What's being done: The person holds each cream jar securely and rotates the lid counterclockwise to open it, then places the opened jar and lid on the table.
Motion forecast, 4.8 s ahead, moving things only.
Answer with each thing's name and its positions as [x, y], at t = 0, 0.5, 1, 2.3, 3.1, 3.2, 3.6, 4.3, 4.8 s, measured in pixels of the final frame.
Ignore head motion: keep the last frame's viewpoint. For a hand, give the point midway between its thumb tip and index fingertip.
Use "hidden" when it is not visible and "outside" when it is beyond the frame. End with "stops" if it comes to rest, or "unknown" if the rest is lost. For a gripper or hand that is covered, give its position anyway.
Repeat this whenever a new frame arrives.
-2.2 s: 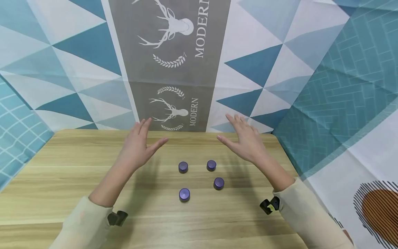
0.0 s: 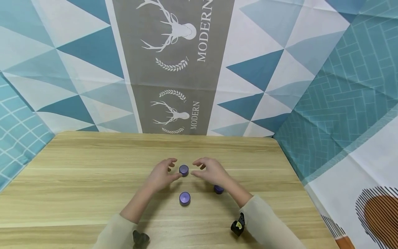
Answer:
left hand: [175, 168] [176, 170] [177, 170] [178, 176] stops
right hand: [188, 170] [185, 171] [183, 171] stops

